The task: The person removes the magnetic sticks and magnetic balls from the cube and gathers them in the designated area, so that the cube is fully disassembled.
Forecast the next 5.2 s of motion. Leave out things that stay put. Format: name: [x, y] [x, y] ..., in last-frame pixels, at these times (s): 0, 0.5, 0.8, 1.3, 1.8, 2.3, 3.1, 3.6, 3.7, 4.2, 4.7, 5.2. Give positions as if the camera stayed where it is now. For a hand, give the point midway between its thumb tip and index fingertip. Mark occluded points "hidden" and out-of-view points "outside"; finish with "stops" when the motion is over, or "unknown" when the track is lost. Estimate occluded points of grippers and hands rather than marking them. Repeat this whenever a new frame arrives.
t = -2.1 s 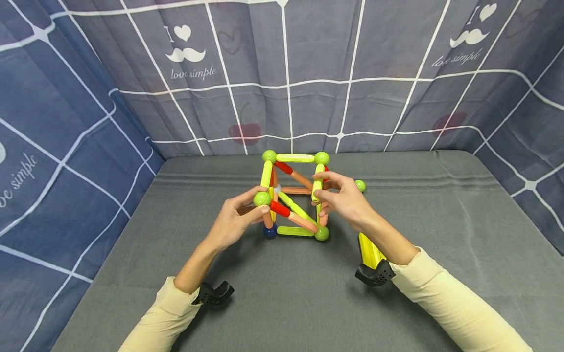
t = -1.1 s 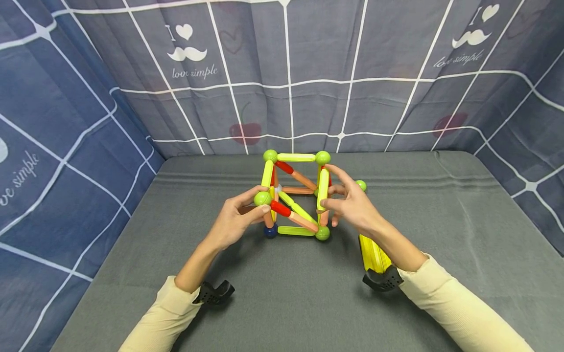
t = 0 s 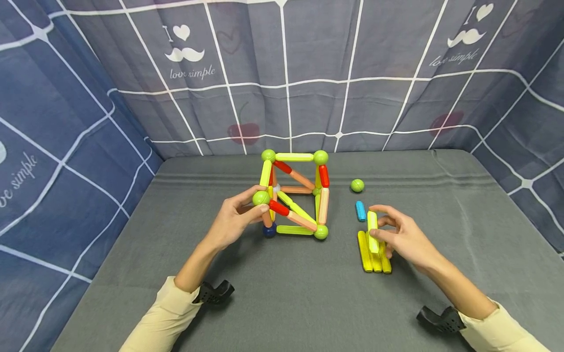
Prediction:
long light green magnetic stick: [373, 232] [390, 244] [391, 246] [392, 252] [391, 253] [389, 248] stops
short red magnetic stick: [324, 176] [324, 176] [324, 176] [324, 176] [324, 176] [324, 176] [322, 176] [322, 176] [323, 176] [326, 175] [331, 172] [345, 181]
right hand: [369, 222] [388, 233] [388, 236] [386, 240] [386, 240] [388, 226] [323, 173] [321, 172] [321, 172] [324, 170] [330, 166] [342, 178]

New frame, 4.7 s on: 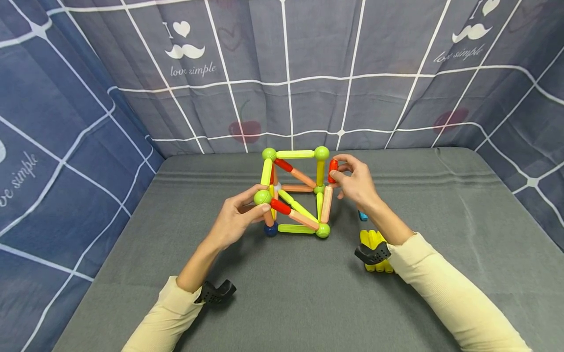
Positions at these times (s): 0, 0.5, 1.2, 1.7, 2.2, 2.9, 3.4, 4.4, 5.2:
short red magnetic stick: [333, 171] [347, 180] [374, 206] [371, 210] stops
long peach magnetic stick: [327, 204] [327, 204] [327, 204] [327, 204] [327, 204] [325, 203] [325, 203] [349, 215] [399, 239]
right hand: [331, 165] [344, 176] [372, 202] [371, 204] [363, 198] [320, 204] [322, 203] [346, 208] [396, 230]

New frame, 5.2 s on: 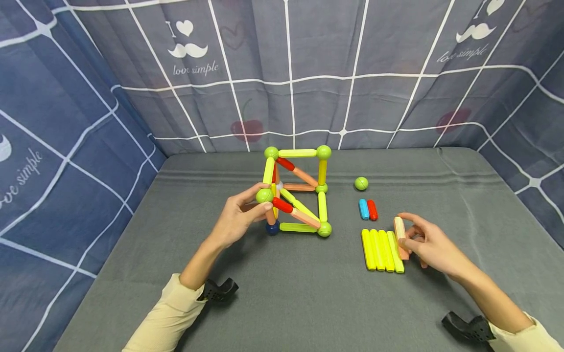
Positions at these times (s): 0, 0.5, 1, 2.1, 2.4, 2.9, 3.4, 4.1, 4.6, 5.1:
long peach magnetic stick: [401, 239] [405, 250] [405, 251] [404, 245] stops
short red magnetic stick: [283, 205] [283, 205] [283, 205] [283, 205] [283, 205] [281, 204] [281, 201] [291, 193] [300, 192] [322, 200]
right hand: [398, 230] [401, 240] [400, 242] [338, 219] [302, 212] [275, 206] [273, 202] [285, 195] [296, 193] [317, 195]

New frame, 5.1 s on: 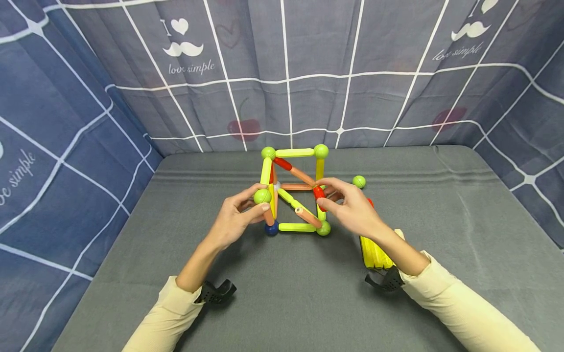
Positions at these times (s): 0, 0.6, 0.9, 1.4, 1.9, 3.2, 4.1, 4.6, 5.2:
short red magnetic stick: [320, 198] [370, 201] [383, 203] [381, 207] stops
long peach magnetic stick: [308, 217] [308, 217] [308, 217] [308, 217] [308, 217] [309, 216] [308, 209] [314, 210] [336, 217]
right hand: [314, 194] [366, 199] [379, 199] [378, 200] [377, 203] [305, 222] [307, 219] [312, 216] [331, 211]

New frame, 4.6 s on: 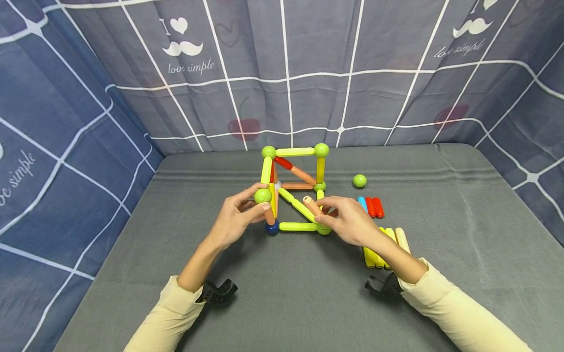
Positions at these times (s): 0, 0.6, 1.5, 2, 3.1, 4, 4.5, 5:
long peach magnetic stick: [315, 209] [337, 216] [392, 232] [415, 240] [413, 249] [409, 241] stops
green magnetic ball: [262, 196] [262, 196] [262, 196] [262, 196] [262, 195] [262, 195] [269, 206] [273, 215]
left hand: [267, 197] [268, 198] [268, 197] [267, 198] [267, 198] [265, 196] [272, 206] [261, 186]
right hand: [313, 216] [332, 210] [388, 224] [410, 229] [411, 237] [343, 231] [325, 231] [329, 232]

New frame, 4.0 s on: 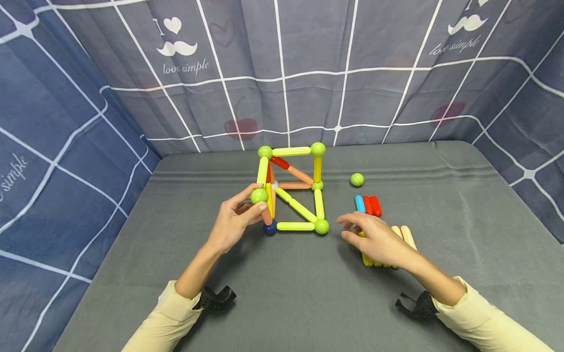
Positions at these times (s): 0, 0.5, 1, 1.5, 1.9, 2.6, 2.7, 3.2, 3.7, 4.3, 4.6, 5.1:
magnetic stick-and-ball cube frame: [292, 190] [294, 195] [293, 199] [294, 199] [293, 200] [294, 205] stops
green magnetic ball: [259, 196] [266, 206] [270, 215] [270, 215] [283, 221] [327, 214] [329, 214] [331, 214] [330, 211] [338, 209] stops
left hand: [262, 196] [269, 207] [257, 186] [258, 158] [255, 170] [264, 204] [268, 206] stops
right hand: [340, 230] [322, 230] [326, 231] [326, 231] [329, 222] [319, 194] [321, 192] [329, 200] [321, 217] [330, 209] [329, 207] [329, 203]

